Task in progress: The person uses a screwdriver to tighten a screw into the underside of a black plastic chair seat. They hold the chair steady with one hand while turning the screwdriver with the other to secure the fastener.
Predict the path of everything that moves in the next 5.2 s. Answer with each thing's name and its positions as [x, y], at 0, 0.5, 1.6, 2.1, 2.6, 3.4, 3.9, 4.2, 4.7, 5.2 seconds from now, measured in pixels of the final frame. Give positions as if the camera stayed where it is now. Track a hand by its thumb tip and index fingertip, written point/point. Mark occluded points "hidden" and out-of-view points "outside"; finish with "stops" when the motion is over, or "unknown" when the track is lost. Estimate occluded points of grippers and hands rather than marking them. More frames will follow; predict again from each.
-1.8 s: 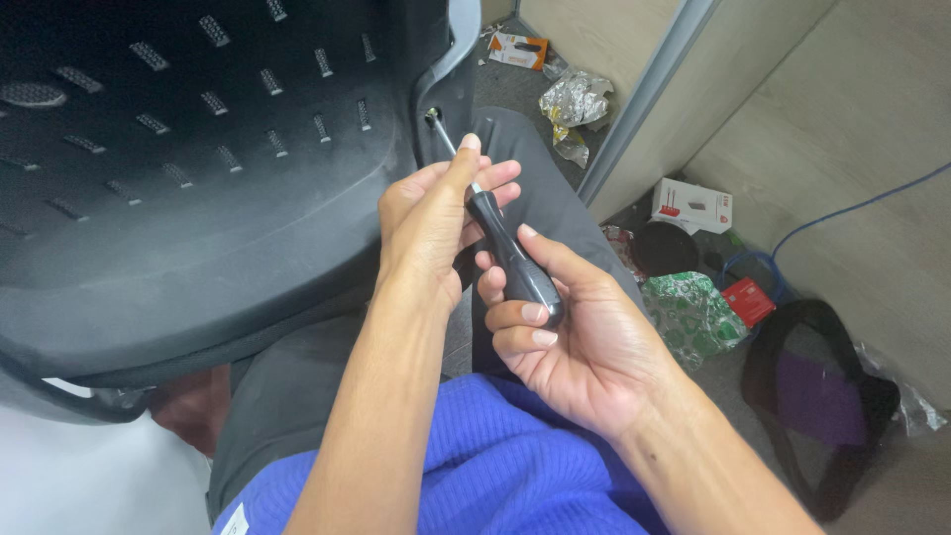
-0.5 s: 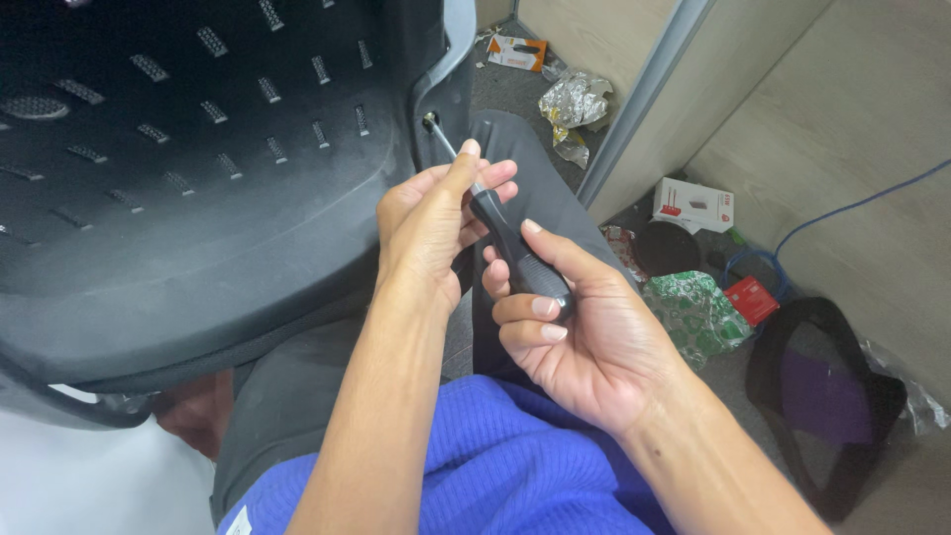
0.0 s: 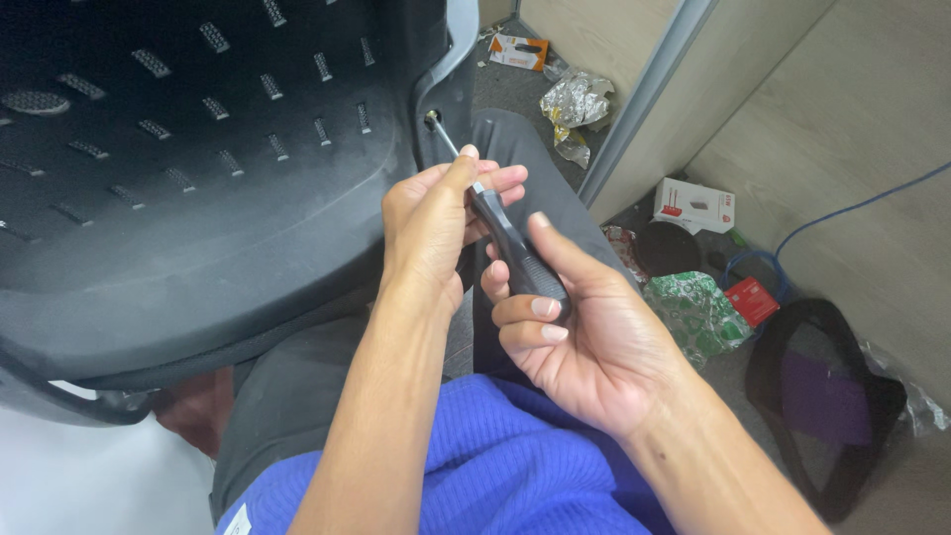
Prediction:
right hand: [546, 219]/[492, 243] [560, 229]/[481, 269] [549, 220]/[492, 265] [558, 224]/[484, 270] [550, 239]/[482, 283] [559, 230]/[494, 270] [539, 235]/[491, 267] [555, 225]/[483, 278] [536, 232]/[490, 265] [540, 227]/[506, 255]

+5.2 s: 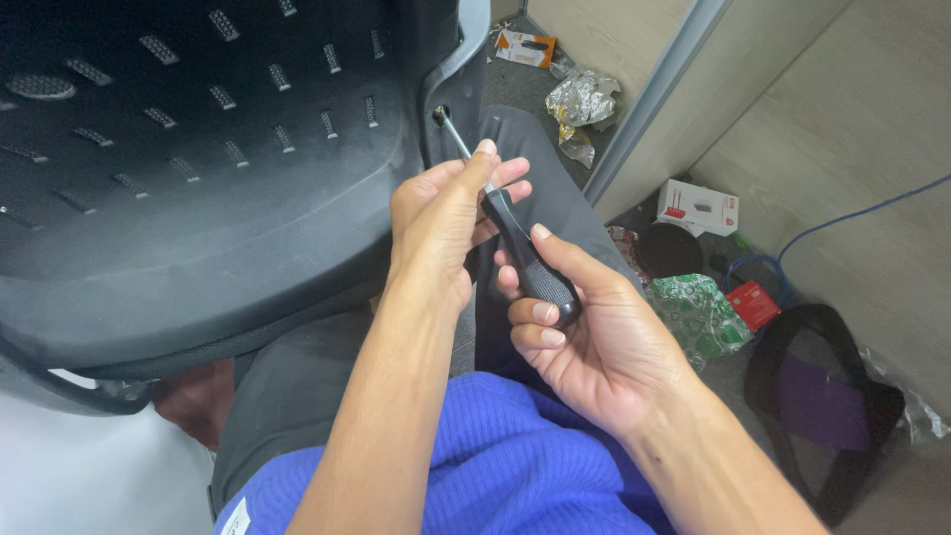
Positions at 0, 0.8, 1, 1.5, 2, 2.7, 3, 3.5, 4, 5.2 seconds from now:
left hand: [485, 151]/[504, 166] [478, 148]/[500, 164] [474, 147]/[499, 163] [473, 148]/[501, 159] [474, 151]/[499, 164] [471, 147]/[502, 157] [478, 150]/[500, 166] [472, 147]/[498, 159] [475, 149]/[500, 159] [467, 143]/[495, 156]
right hand: [547, 227]/[511, 254] [542, 228]/[497, 266] [553, 230]/[502, 276] [562, 223]/[489, 273] [538, 233]/[496, 263] [557, 226]/[489, 270] [543, 233]/[508, 254] [563, 223]/[508, 257] [555, 234]/[495, 273] [557, 222]/[488, 276]

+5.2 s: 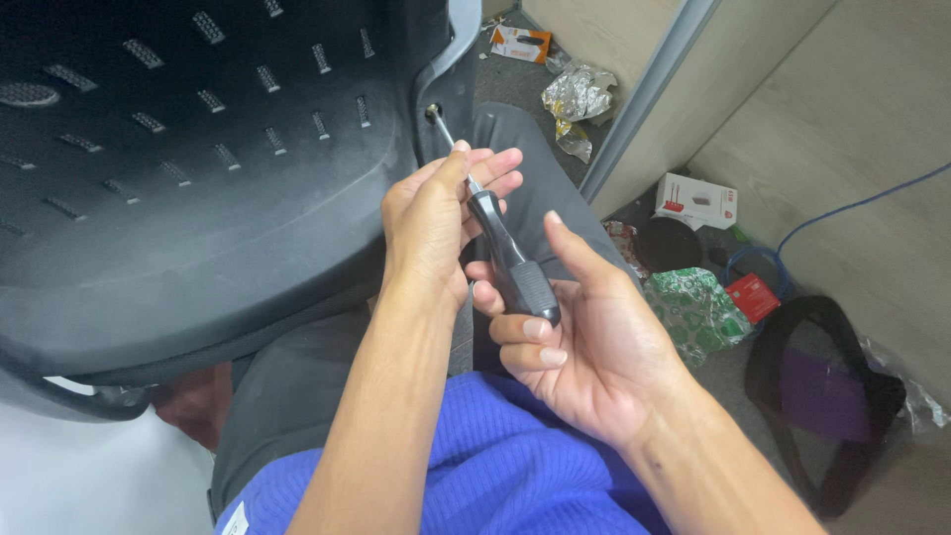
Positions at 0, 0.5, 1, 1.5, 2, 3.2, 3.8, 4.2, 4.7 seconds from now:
right hand: [553, 220]/[484, 274] [551, 224]/[486, 259] [538, 227]/[491, 257] [536, 220]/[495, 247] [533, 226]/[501, 246] [546, 215]/[498, 240] [562, 220]/[487, 261] [563, 220]/[489, 263] [551, 227]/[489, 257]

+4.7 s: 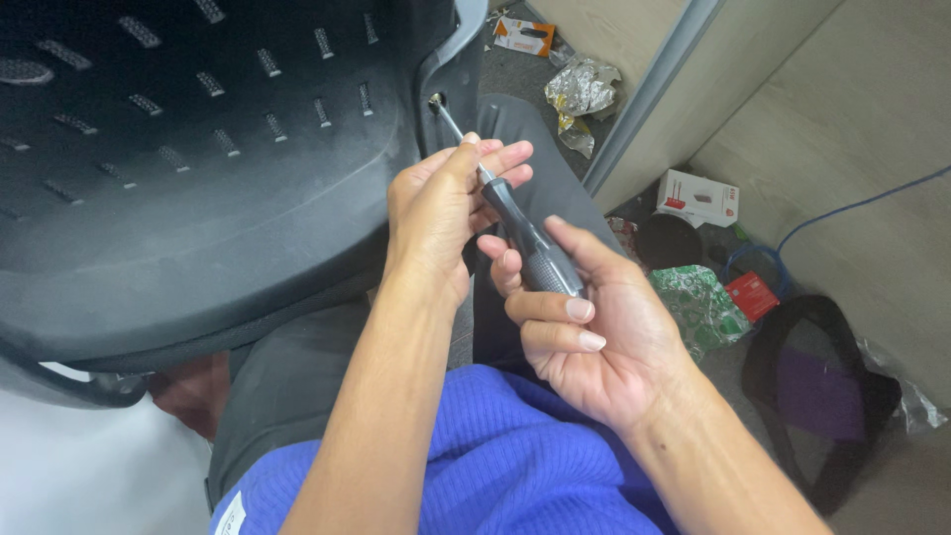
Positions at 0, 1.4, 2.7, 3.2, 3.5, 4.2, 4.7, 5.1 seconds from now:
right hand: [558, 217]/[495, 246] [554, 212]/[508, 242] [553, 203]/[492, 252] [551, 210]/[485, 262] [535, 210]/[496, 234] [542, 216]/[497, 240] [534, 216]/[500, 232] [545, 217]/[507, 241]

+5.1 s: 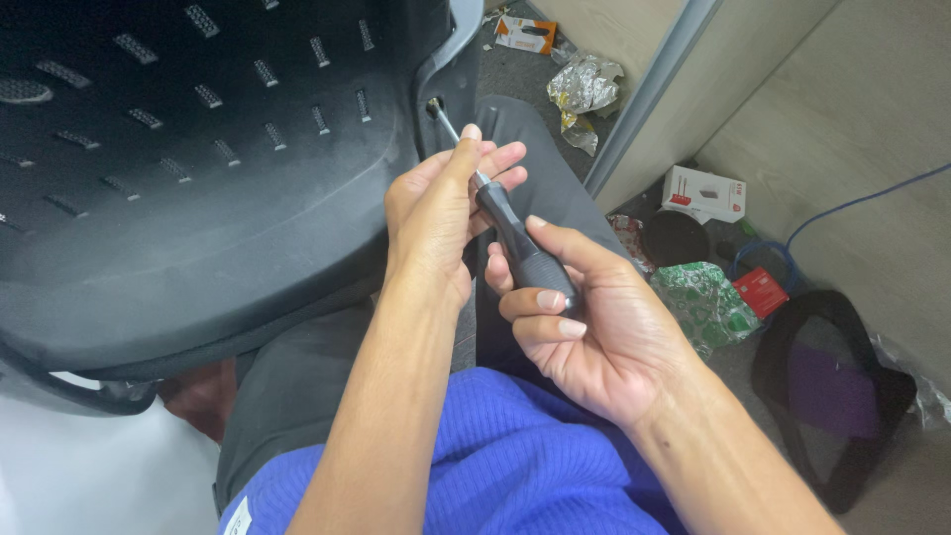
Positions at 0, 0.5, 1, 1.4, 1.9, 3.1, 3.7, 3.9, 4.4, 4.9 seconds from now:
right hand: [544, 221]/[507, 245] [535, 213]/[499, 230] [557, 212]/[510, 247] [549, 213]/[504, 250] [565, 204]/[498, 255] [560, 210]/[497, 253] [544, 223]/[488, 249] [560, 218]/[504, 247] [562, 210]/[485, 255] [545, 225]/[483, 252]

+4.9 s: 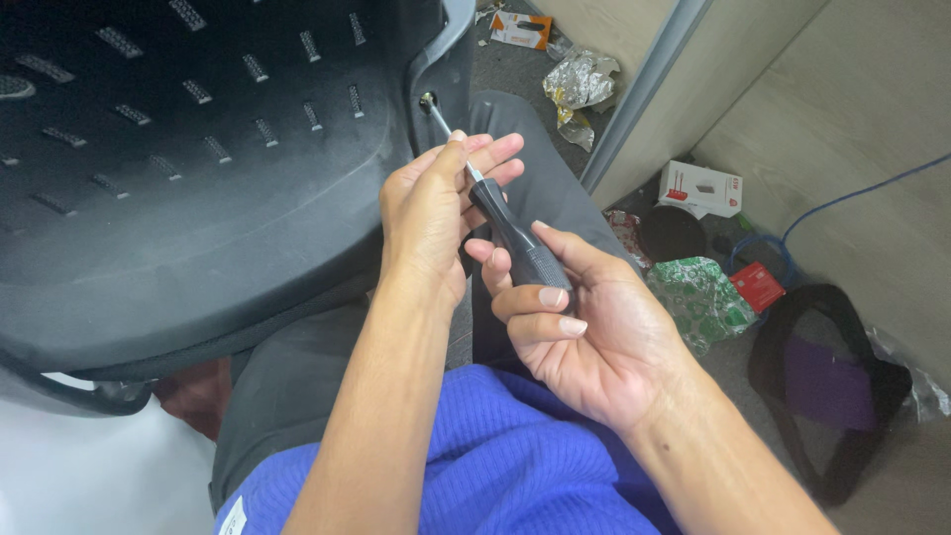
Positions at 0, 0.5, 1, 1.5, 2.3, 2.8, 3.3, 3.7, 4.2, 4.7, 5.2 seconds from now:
right hand: [543, 221]/[481, 249] [540, 209]/[490, 230] [531, 214]/[495, 232] [556, 206]/[495, 237] [539, 208]/[493, 230] [556, 211]/[483, 261] [548, 221]/[491, 250] [544, 220]/[487, 249] [534, 228]/[490, 250] [533, 212]/[491, 231] [537, 209]/[504, 235]

